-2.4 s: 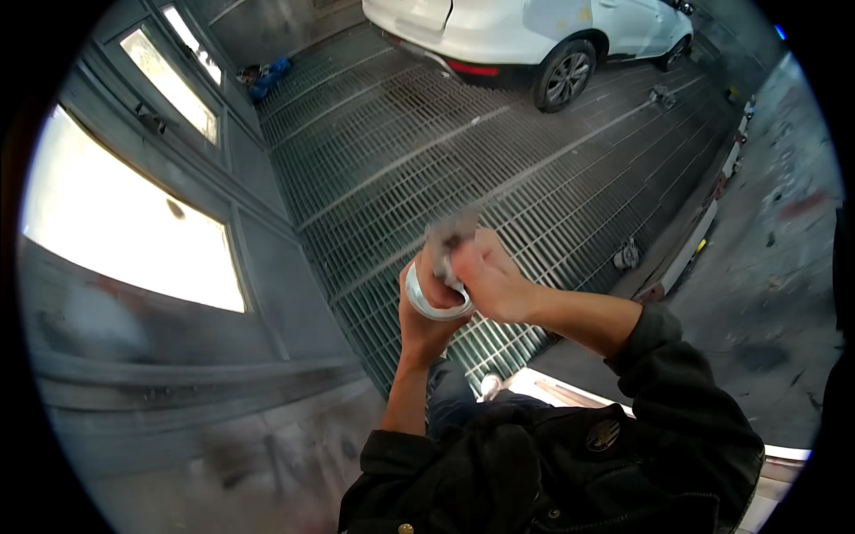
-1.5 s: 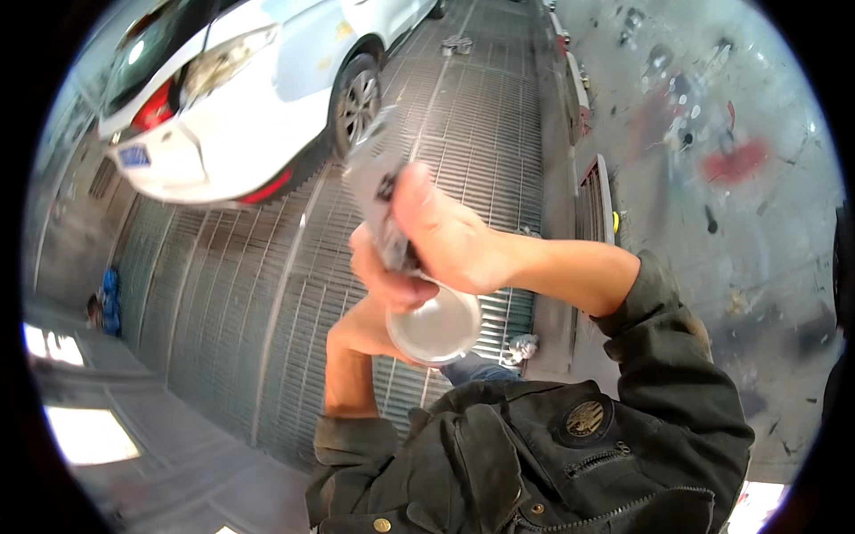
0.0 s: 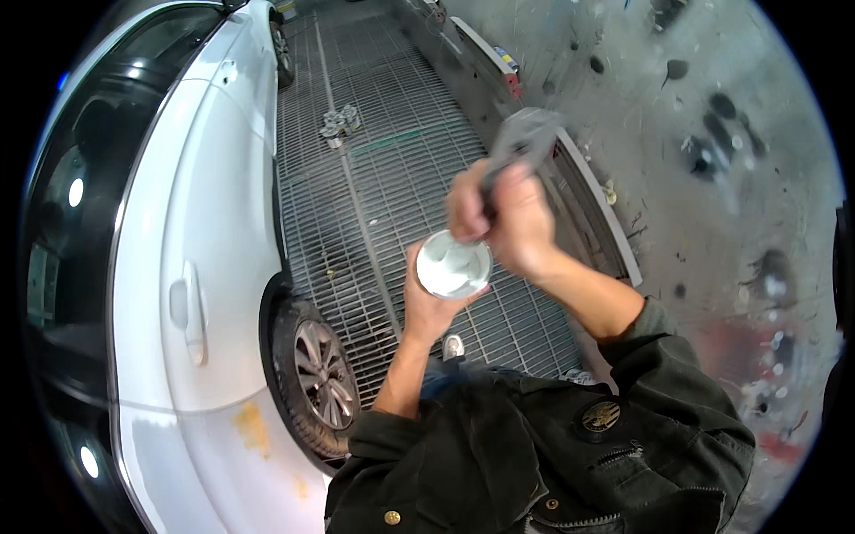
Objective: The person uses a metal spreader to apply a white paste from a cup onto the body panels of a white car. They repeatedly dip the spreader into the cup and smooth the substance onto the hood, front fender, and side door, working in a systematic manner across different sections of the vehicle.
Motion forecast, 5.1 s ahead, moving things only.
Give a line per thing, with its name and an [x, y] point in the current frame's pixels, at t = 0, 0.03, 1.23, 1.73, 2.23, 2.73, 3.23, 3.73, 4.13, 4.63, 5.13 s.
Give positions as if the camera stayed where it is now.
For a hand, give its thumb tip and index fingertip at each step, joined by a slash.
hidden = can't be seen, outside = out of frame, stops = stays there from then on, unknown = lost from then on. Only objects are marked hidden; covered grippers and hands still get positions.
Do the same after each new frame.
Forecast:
white plastic cup: [453, 267] [448, 247] outside outside outside outside [304, 8] [309, 31] stops
metal spreader stick: [497, 180] [473, 169] outside outside outside outside outside [301, 21] stops
left hand: [489, 291]/[443, 241] [488, 270]/[442, 222] outside outside outside outside [308, 1]/[289, 12] [315, 28]/[295, 35] [325, 79]/[319, 85] [310, 85]/[305, 95] [343, 106]/[345, 113]
right hand: [523, 160]/[478, 221] [504, 143]/[470, 203] outside outside outside outside [308, 12]/[297, 17] [312, 39]/[305, 43] stops

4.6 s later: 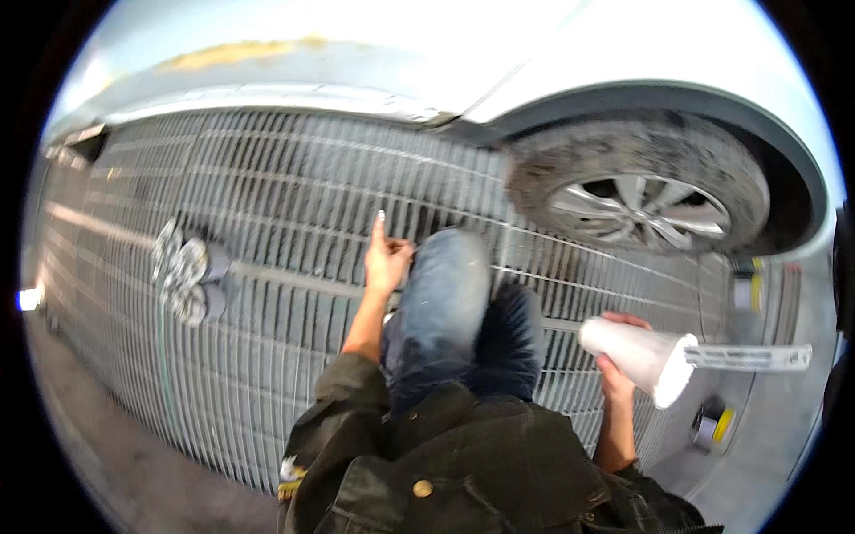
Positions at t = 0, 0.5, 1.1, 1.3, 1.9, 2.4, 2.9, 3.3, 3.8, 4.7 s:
white plastic cup: [641, 358] [645, 343] [645, 337] [647, 332] [632, 345] [616, 327] [603, 199] [580, 190] [578, 178] [650, 76]
metal spreader stick: [741, 356] [740, 333] [749, 319] [759, 317] [751, 343] [722, 336] [700, 163] [651, 76] outside hidden
left hand: [406, 250]/[376, 221] [338, 311]/[304, 304] [336, 301]/[315, 286] [354, 302]/[345, 286] [401, 291]/[403, 276] [381, 310]/[403, 274] [577, 290]/[581, 207] [568, 251]/[563, 196] [581, 263]/[565, 185] [673, 151]/[648, 74]
right hand: [595, 357]/[630, 316] [609, 350]/[634, 305] [606, 347]/[637, 300] [606, 344]/[636, 290] [589, 355]/[625, 301] [555, 324]/[594, 287] [570, 236]/[609, 209] [548, 278]/[641, 230] [537, 303]/[640, 238] unknown

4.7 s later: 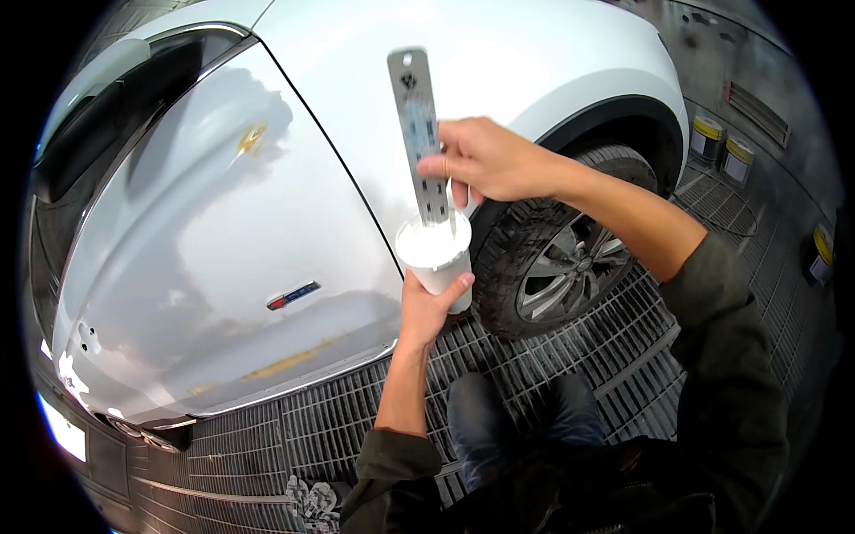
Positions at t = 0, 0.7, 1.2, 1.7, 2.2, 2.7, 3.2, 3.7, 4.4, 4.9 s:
white plastic cup: [438, 259] [432, 233] [436, 236] [437, 245] [436, 244] [452, 233] [393, 219] [401, 218] [399, 227] [400, 227]
metal spreader stick: [422, 150] [406, 134] [422, 116] [408, 114] [404, 112] [437, 112] [366, 113] [365, 96] [359, 83] [360, 87]
left hand: [472, 278]/[443, 251] [471, 251]/[432, 227] [473, 249]/[433, 229] [473, 257]/[432, 236] [473, 258]/[435, 237] [491, 254]/[453, 228] [433, 234]/[395, 214] [441, 232]/[401, 215] [440, 242]/[400, 217] [438, 243]/[402, 220]
right hand: [422, 163]/[430, 167] [403, 131]/[417, 134] [412, 74]/[419, 87] [397, 53]/[405, 68] [394, 55]/[402, 72] [429, 117]/[448, 121] [359, 101]/[377, 108] [346, 42]/[363, 59] [348, 23]/[355, 39] [347, 25]/[352, 42]

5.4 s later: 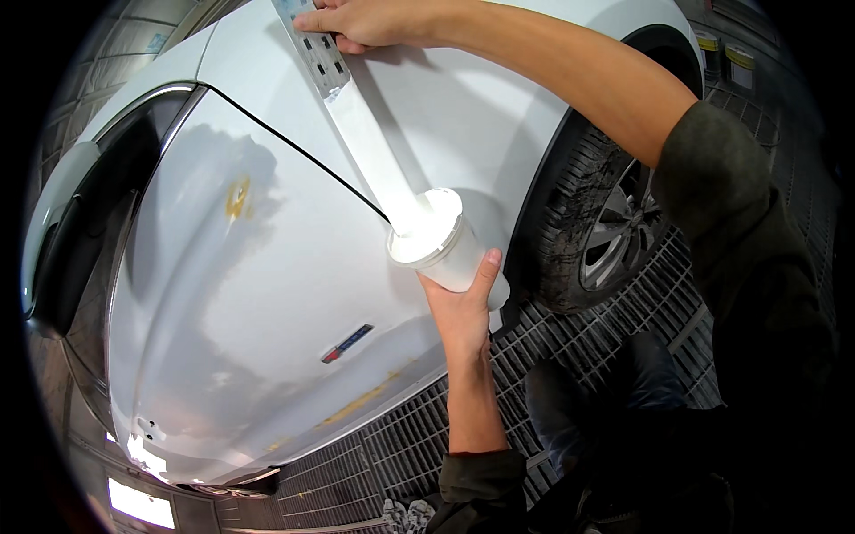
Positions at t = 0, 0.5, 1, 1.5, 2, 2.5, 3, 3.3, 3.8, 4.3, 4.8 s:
white plastic cup: [442, 244] [442, 244] [448, 245] [490, 238] [452, 231] [451, 232] [448, 238] [446, 238] [445, 218] [376, 147] [374, 146]
metal spreader stick: [343, 96] [341, 97] [357, 152] [400, 129] [368, 111] [372, 139] [356, 103] [359, 103] [335, 84] [293, 21] [276, 16]
left hand: [495, 251]/[444, 232] [496, 251]/[443, 232] [503, 260]/[455, 238] [527, 264]/[481, 241] [498, 247]/[451, 232] [499, 242]/[453, 231] [496, 248]/[454, 231] [494, 247]/[454, 229] [498, 229]/[441, 211] [428, 144]/[378, 147] [424, 136]/[375, 148]
right hand: [299, 32]/[311, 50] [294, 29]/[314, 44] [362, 164]/[385, 165] [406, 151]/[393, 135] [381, 139]/[397, 140] [382, 154]/[404, 150] [319, 68]/[341, 79] [318, 62]/[343, 73] [342, 97]/[378, 99] [288, 37]/[311, 41] [258, 7]/[271, 17]

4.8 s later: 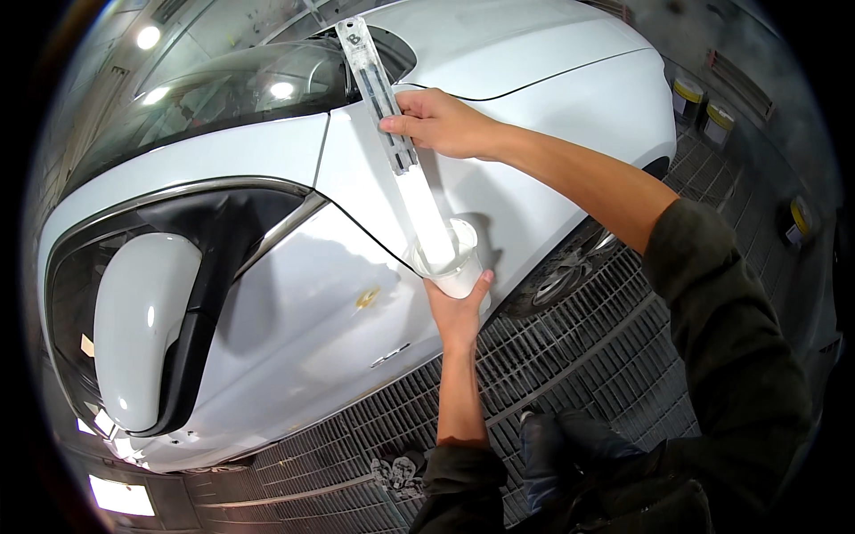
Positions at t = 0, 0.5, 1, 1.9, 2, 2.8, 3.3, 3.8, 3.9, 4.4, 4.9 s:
white plastic cup: [450, 260] [479, 305] [535, 510] outside outside outside [194, 508] [192, 474] [190, 465] [183, 444] [188, 434]
metal spreader stick: [398, 147] [445, 246] outside hidden hidden outside [140, 488] [153, 461] [143, 448] [148, 425] [146, 421]
left hand: [488, 272]/[445, 254] [515, 321]/[476, 290] [571, 530]/[538, 478] outside outside outside [202, 522]/[191, 502] [197, 488]/[192, 468] [196, 481]/[191, 461] [190, 459]/[187, 441] [198, 451]/[188, 431]
right hand: [379, 126]/[388, 138] [462, 279]/[469, 273] outside unknown

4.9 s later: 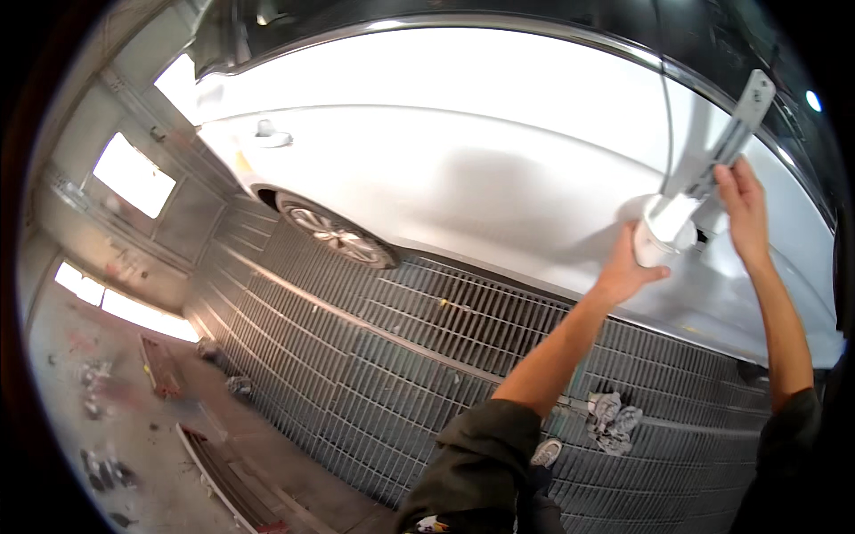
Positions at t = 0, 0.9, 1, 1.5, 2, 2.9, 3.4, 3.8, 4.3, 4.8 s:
white plastic cup: [664, 232] [642, 233] [642, 233] [634, 273] [624, 272] [618, 264] [620, 262] [618, 261] [621, 284] [601, 337]
metal spreader stick: [719, 158] [694, 140] [694, 138] [677, 210] [676, 234] [681, 202] [677, 192] [677, 198] [679, 256] [623, 281]
left hand: [661, 271]/[636, 218] [660, 268]/[645, 229] [660, 268]/[647, 230] [643, 308]/[633, 265] [633, 302]/[626, 266] [628, 292]/[620, 259] [629, 290]/[620, 254] [626, 291]/[618, 253] [626, 314]/[620, 273] [606, 362]/[603, 333]
right hand: [711, 170]/[703, 169] [714, 97]/[711, 110] [714, 95]/[711, 107] [674, 234]/[679, 238] [685, 230]/[686, 240] [699, 175]/[699, 190] [697, 169]/[696, 178] [697, 176]/[698, 188] [685, 259]/[687, 263] [644, 339]/[650, 314]

